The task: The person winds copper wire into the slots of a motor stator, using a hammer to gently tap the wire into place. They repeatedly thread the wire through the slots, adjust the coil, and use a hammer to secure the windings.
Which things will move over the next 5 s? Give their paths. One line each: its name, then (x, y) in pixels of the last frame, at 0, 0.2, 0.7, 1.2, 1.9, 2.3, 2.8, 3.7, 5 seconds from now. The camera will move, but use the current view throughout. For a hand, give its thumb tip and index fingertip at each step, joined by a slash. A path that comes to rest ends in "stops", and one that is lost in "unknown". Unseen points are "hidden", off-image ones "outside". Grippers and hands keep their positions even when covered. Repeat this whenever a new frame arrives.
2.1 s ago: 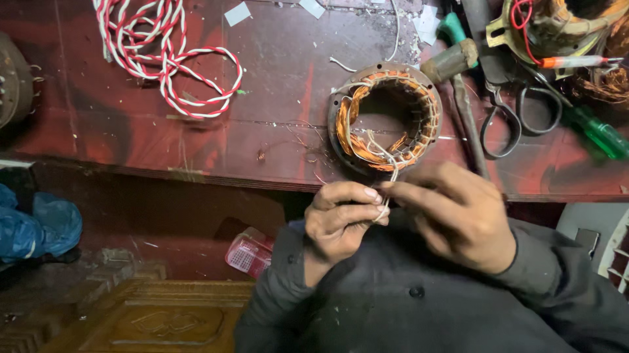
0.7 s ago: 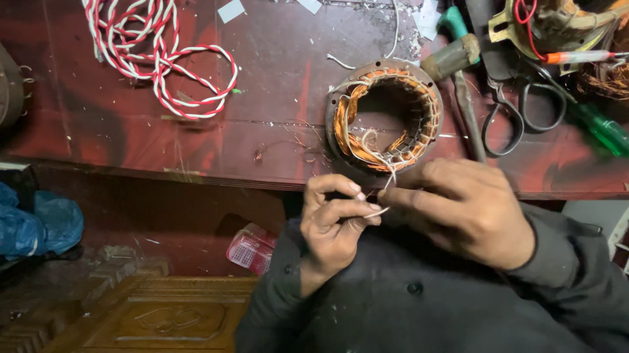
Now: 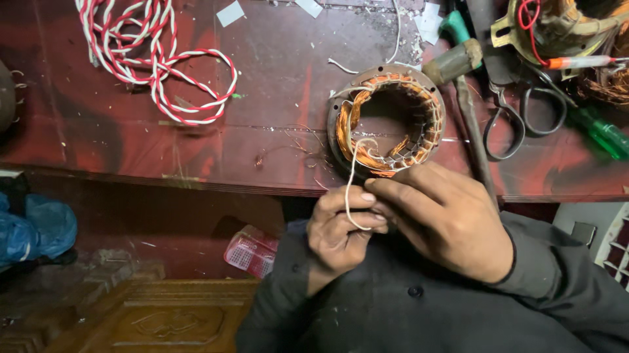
white binding string: (349, 191) (346, 188) (334, 186) (332, 184) (383, 210) (342, 212) (386, 176) (390, 171) (374, 188)
left hand: (379, 218)/(374, 219) (381, 213)/(375, 214) (366, 214)/(368, 211) (372, 205)/(366, 203) (392, 249)/(385, 244) (345, 276)/(323, 234) (384, 194)/(386, 187) (378, 160)/(382, 146) (361, 210)/(360, 199)
right hand: (391, 215)/(378, 183) (387, 209)/(388, 193) (415, 233)/(409, 238) (401, 181)/(410, 169) (395, 179)/(404, 166) (396, 179)/(405, 166) (398, 177)/(407, 167) (416, 185)/(401, 170) (408, 176)/(405, 169)

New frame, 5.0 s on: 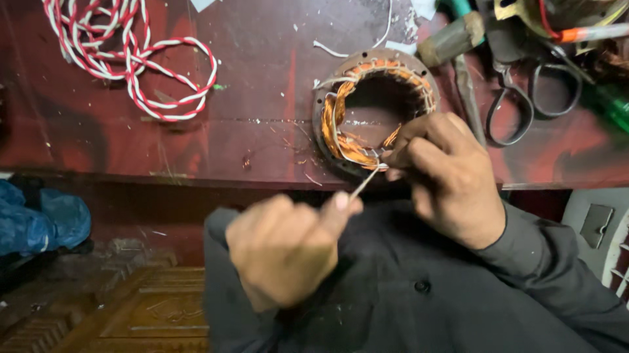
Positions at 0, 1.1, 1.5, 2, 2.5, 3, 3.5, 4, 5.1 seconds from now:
motor stator with copper windings: (375, 112) (373, 119) (375, 122) (368, 120) (369, 122) (369, 119) (374, 124) (348, 109) (349, 109)
small mallet: (461, 67) (461, 67) (461, 67) (461, 67) (461, 67) (461, 67) (483, 88) (502, 126) (438, 154)
white binding string: (364, 184) (346, 187) (347, 189) (369, 183) (361, 166) (346, 180) (352, 166) (360, 148) (370, 156)
left hand: (351, 207)/(346, 197) (316, 191)/(306, 207) (313, 208)/(321, 201) (307, 243)/(316, 247) (315, 194)/(329, 197) (352, 238)/(321, 173) (373, 190)/(361, 157) (395, 151)/(365, 140) (388, 152)/(378, 144)
right hand: (404, 169)/(399, 162) (407, 172)/(396, 166) (388, 178)/(393, 159) (380, 189)/(386, 163) (391, 189)/(390, 166) (461, 115)/(484, 89) (486, 122)/(501, 92) (506, 177)/(515, 127) (448, 191)/(452, 147)

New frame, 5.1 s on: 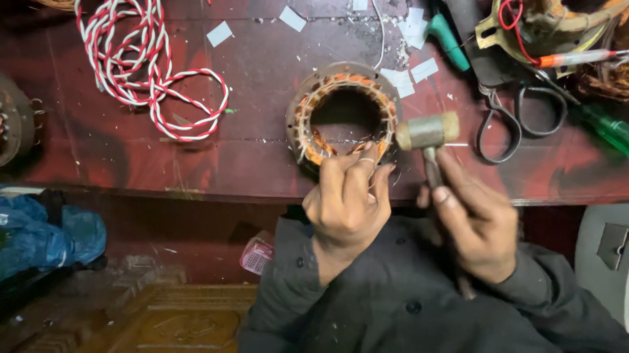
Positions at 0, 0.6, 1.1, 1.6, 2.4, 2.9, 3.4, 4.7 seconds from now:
motor stator with copper windings: (344, 118) (341, 118) (364, 127) (373, 138) (378, 141) (379, 135) (379, 131) (380, 120)
small mallet: (430, 159) (438, 175) (457, 47) (462, 64) (472, 89) (457, 67) (459, 66) (447, 68)
white binding string: (366, 161) (367, 167) (357, 184) (334, 200) (384, 209) (364, 203) (312, 191) (304, 144)
left hand: (383, 157)/(371, 149) (374, 154)/(368, 152) (352, 185)/(364, 167) (367, 202)/(308, 163) (358, 305)/(363, 299) (367, 272)/(365, 253) (384, 188)/(317, 137) (353, 149)/(327, 112)
right hand: (443, 195)/(444, 153) (450, 210)/(449, 179) (403, 141)/(485, 47) (417, 146)/(500, 70) (417, 150)/(504, 82) (419, 137)/(488, 66) (417, 132)/(489, 64) (422, 119)/(475, 66)

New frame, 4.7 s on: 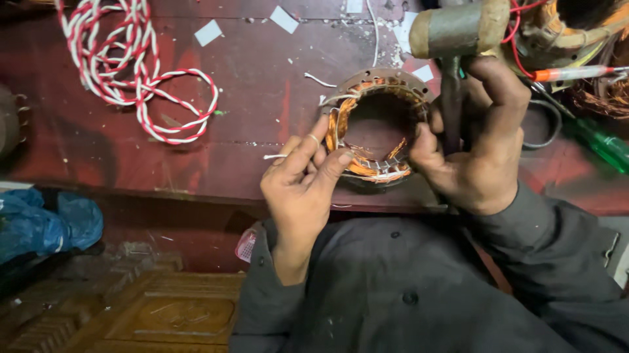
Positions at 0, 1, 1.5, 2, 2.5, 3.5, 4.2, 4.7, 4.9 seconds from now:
motor stator with copper windings: (378, 126) (400, 135) (402, 134) (393, 133) (398, 134) (402, 133) (389, 131) (387, 136) (383, 139)
small mallet: (451, 74) (425, 187) (417, 186) (435, 167) (428, 180) (496, 104) (476, 93) (480, 102) (480, 102)
white binding string: (300, 147) (337, 193) (343, 192) (339, 192) (339, 191) (324, 199) (369, 218) (357, 218) (351, 220)
left hand: (350, 153)/(324, 115) (375, 192)/(342, 143) (391, 191)/(344, 146) (389, 195)/(339, 150) (396, 197)/(343, 151) (367, 175)/(368, 146) (401, 181)/(386, 164) (374, 193)/(374, 174) (379, 192)/(372, 174)
right hand: (423, 125)/(481, 74) (450, 229)/(431, 177) (467, 223)/(458, 174) (465, 229)/(450, 169) (463, 235)/(449, 180) (500, 147)/(495, 108) (479, 154)/(476, 105) (384, 225)/(340, 154) (391, 235)/(341, 149)

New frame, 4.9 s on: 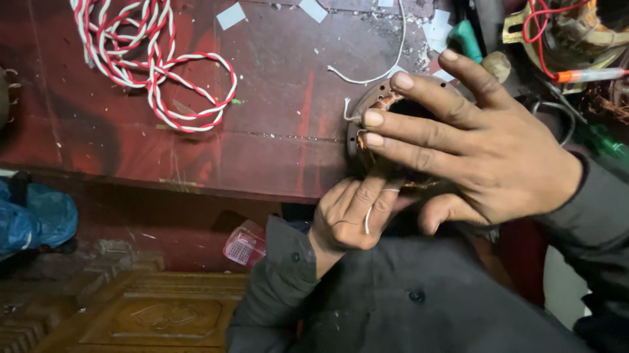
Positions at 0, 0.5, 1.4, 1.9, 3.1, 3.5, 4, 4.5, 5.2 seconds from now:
motor stator with copper windings: (408, 132) (410, 135) (411, 126) (410, 118) (405, 126) (405, 126) (405, 126) (405, 126) (412, 143)
white binding string: (370, 214) (391, 213) (412, 199) (420, 241) (430, 191) (425, 197) (422, 220) (437, 194) (445, 199)
left hand: (399, 187)/(395, 167) (400, 289)/(410, 266) (396, 185)/(420, 162) (428, 191)/(443, 172) (409, 190)/(425, 193) (402, 200)/(416, 192) (411, 205)/(428, 195) (404, 182)/(406, 181) (404, 203)/(411, 196)
right hand: (418, 231)/(370, 139) (458, 207)/(458, 205) (403, 220)/(404, 201) (407, 279)/(405, 259) (450, 188)/(465, 174) (446, 213)/(456, 202) (432, 214)/(442, 184) (502, 179)/(512, 167) (492, 176)/(502, 160)

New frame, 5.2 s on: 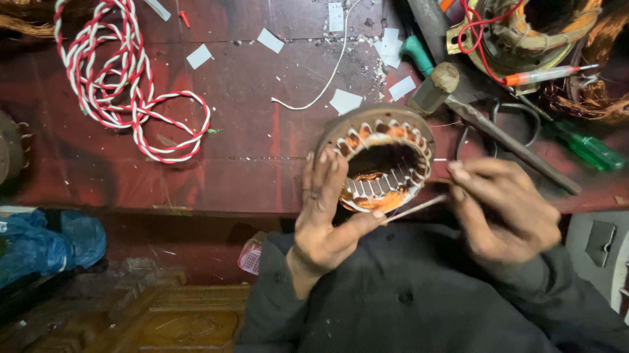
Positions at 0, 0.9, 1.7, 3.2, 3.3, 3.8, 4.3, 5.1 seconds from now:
motor stator with copper windings: (375, 159) (401, 182) (407, 181) (380, 138) stops
white binding string: (415, 209) (413, 225) hidden (393, 213) (397, 213) (388, 203) (362, 209) (363, 200)
left hand: (379, 216)/(381, 209) (377, 233)/(379, 236) (381, 234)/(375, 237) (393, 221)/(381, 218) (395, 222)/(381, 218) (383, 226)/(377, 219) (378, 240)/(351, 211) (368, 217)/(331, 195)
right hand: (459, 183)/(462, 168) (431, 224)/(429, 210) (417, 223)/(421, 208) (403, 182)/(385, 155) (410, 180)/(394, 149) (404, 210)/(399, 200) (403, 212)/(394, 197) (399, 199)/(409, 189)

